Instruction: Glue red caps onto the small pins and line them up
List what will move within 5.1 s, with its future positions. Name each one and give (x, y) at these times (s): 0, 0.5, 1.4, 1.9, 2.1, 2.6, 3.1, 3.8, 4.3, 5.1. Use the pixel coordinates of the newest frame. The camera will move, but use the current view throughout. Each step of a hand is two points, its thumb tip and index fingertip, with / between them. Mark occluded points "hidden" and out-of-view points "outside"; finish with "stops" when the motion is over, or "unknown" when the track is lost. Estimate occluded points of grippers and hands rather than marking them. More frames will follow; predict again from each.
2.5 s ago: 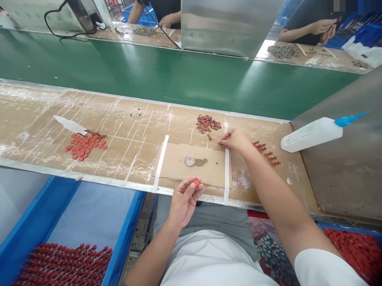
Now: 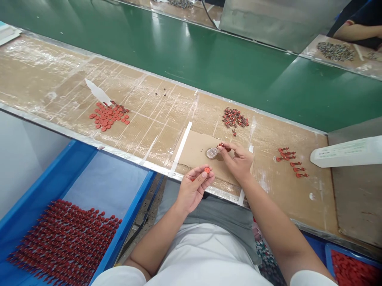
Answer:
red round cap: (207, 170) (215, 166) (219, 168) (217, 168) (218, 168) (219, 171) (221, 172) (222, 171) (230, 174) (234, 178)
small red and black pin: (221, 147) (235, 150) (228, 167) (225, 168) (226, 168) (227, 170) (228, 171) (229, 172) (237, 176) (242, 180)
left hand: (207, 173)/(207, 167) (213, 169)/(214, 163) (217, 170)/(218, 163) (216, 170)/(218, 164) (217, 170)/(218, 165) (218, 174)/(218, 167) (221, 174)/(219, 167) (223, 176)/(221, 168) (231, 180)/(228, 170) (236, 185)/(233, 180)
right hand: (220, 149)/(220, 144) (235, 151)/(233, 150) (226, 175)/(231, 165) (224, 175)/(229, 166) (224, 175)/(229, 166) (224, 177)/(229, 168) (226, 178)/(232, 170) (228, 178)/(233, 170) (233, 181)/(241, 175) (237, 180)/(243, 181)

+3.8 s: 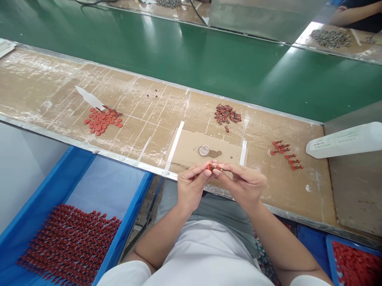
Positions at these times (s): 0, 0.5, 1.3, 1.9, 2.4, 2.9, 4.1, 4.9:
red round cap: (209, 168) (216, 170) (220, 173) (222, 174) (221, 174) (221, 175) (246, 184) (258, 155)
small red and black pin: (216, 168) (224, 171) (227, 175) (231, 173) (229, 172) (227, 170) (249, 181) (263, 154)
left hand: (210, 172)/(208, 164) (217, 176)/(215, 166) (222, 180)/(218, 175) (224, 182)/(219, 175) (223, 180)/(219, 174) (219, 178)/(217, 174) (243, 186)/(239, 181) (221, 165)/(232, 171)
right hand: (216, 173)/(219, 166) (221, 177)/(226, 170) (224, 175)/(228, 175) (226, 177)/(235, 170) (227, 176)/(233, 169) (226, 175)/(231, 167) (247, 184)/(248, 172) (263, 157)/(266, 153)

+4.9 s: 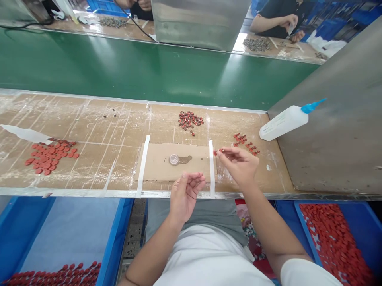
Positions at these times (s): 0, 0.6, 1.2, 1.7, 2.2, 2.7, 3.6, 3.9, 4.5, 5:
red round cap: (215, 153) (220, 145) (223, 140) stops
small red and black pin: (221, 151) (228, 137) (225, 138) stops
red round cap: hidden (183, 188) (184, 183) (187, 181) (190, 183) (172, 178) (168, 180) (168, 180) (167, 180) (163, 180)
small red and black pin: (192, 133) (192, 133) (192, 133) (192, 133) (192, 133) (192, 133) (196, 133) (198, 134) (200, 139) (179, 151)
left hand: (185, 172)/(197, 174) (183, 175)/(195, 175) (179, 168)/(195, 165) (177, 171)/(194, 166) (188, 185)/(189, 177) (170, 181)/(170, 174) (166, 182)/(167, 176) (166, 182)/(167, 176) (166, 184)/(166, 176) (162, 185)/(161, 178)
right hand: (220, 154)/(222, 149) (226, 139)/(227, 137) (189, 191)/(185, 187) (192, 183)/(192, 178) (191, 185)/(198, 177) (195, 145)/(198, 141) (191, 134)/(193, 135) (192, 135)/(193, 134) (194, 140)/(194, 138) (179, 155)/(177, 150)

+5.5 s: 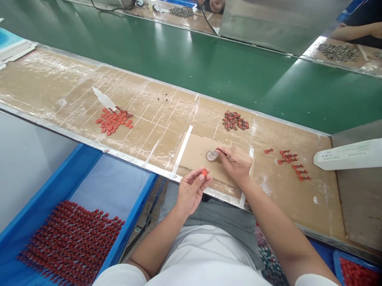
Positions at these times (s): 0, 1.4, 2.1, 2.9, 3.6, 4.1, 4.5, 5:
red round cap: (205, 172) (221, 172) (221, 173) (220, 173) (220, 175) (227, 176) (229, 179) (232, 179)
small red and black pin: (220, 150) (245, 162) (235, 174) (231, 174) (232, 175) (241, 178) (246, 180) (248, 179)
left hand: (203, 176)/(203, 169) (219, 174)/(219, 166) (219, 175)/(221, 169) (219, 175)/(220, 170) (220, 178)/(219, 172) (225, 183)/(225, 172) (229, 186)/(227, 174) (233, 187)/(230, 175)
right hand: (219, 154)/(217, 149) (241, 165)/(242, 158) (230, 180)/(236, 171) (227, 180)/(232, 173) (226, 181)/(232, 173) (231, 183)/(239, 177) (234, 184)/(243, 179) (236, 184)/(246, 178)

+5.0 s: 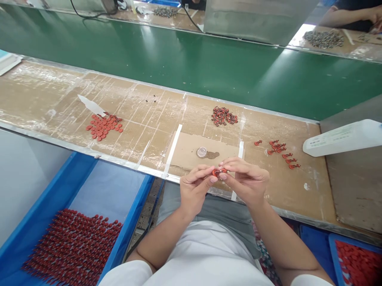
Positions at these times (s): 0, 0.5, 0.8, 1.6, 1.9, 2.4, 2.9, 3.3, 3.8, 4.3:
red round cap: (215, 172) (215, 173) (216, 175) (223, 187) (226, 187) (226, 184) (225, 179) (221, 173) (227, 177) (249, 178)
small red and black pin: (222, 170) (222, 169) (222, 170) (227, 178) (230, 178) (231, 176) (230, 172) (228, 169) (236, 175) (258, 176)
left hand: (217, 179)/(213, 168) (218, 179)/(213, 169) (219, 182)/(213, 171) (224, 189)/(218, 183) (225, 189)/(221, 184) (226, 187)/(226, 182) (224, 182)/(221, 178) (222, 181)/(218, 171) (228, 183)/(225, 175) (246, 184)/(246, 176)
right hand: (220, 177)/(226, 170) (221, 175)/(224, 166) (220, 175)/(223, 165) (223, 183)/(223, 168) (225, 184)/(225, 170) (226, 186)/(227, 166) (229, 178)/(229, 164) (226, 173)/(233, 163) (230, 176)/(237, 168) (252, 176)/(257, 168)

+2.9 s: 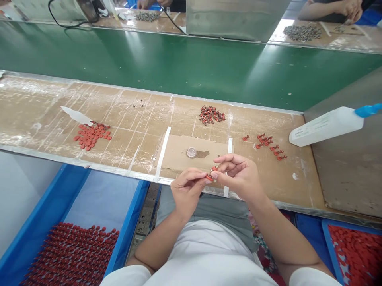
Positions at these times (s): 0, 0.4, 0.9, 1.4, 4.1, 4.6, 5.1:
red round cap: (209, 177) (206, 172) (212, 175) (233, 173) hidden hidden hidden
small red and black pin: (214, 170) (212, 167) (220, 172) (241, 171) hidden hidden hidden
bunch of red capped pins: (270, 145) (270, 145) (270, 145) (270, 145) (273, 146) (268, 142) (257, 136)
left hand: (209, 180)/(205, 176) (208, 180)/(202, 170) (214, 181)/(210, 173) (232, 180)/(230, 172) unknown
right hand: (212, 176)/(213, 162) (210, 171)/(217, 161) (214, 173)/(221, 165) (236, 171)/(241, 163) (262, 154)/(279, 139) (256, 148)/(267, 137) (246, 142)/(257, 129)

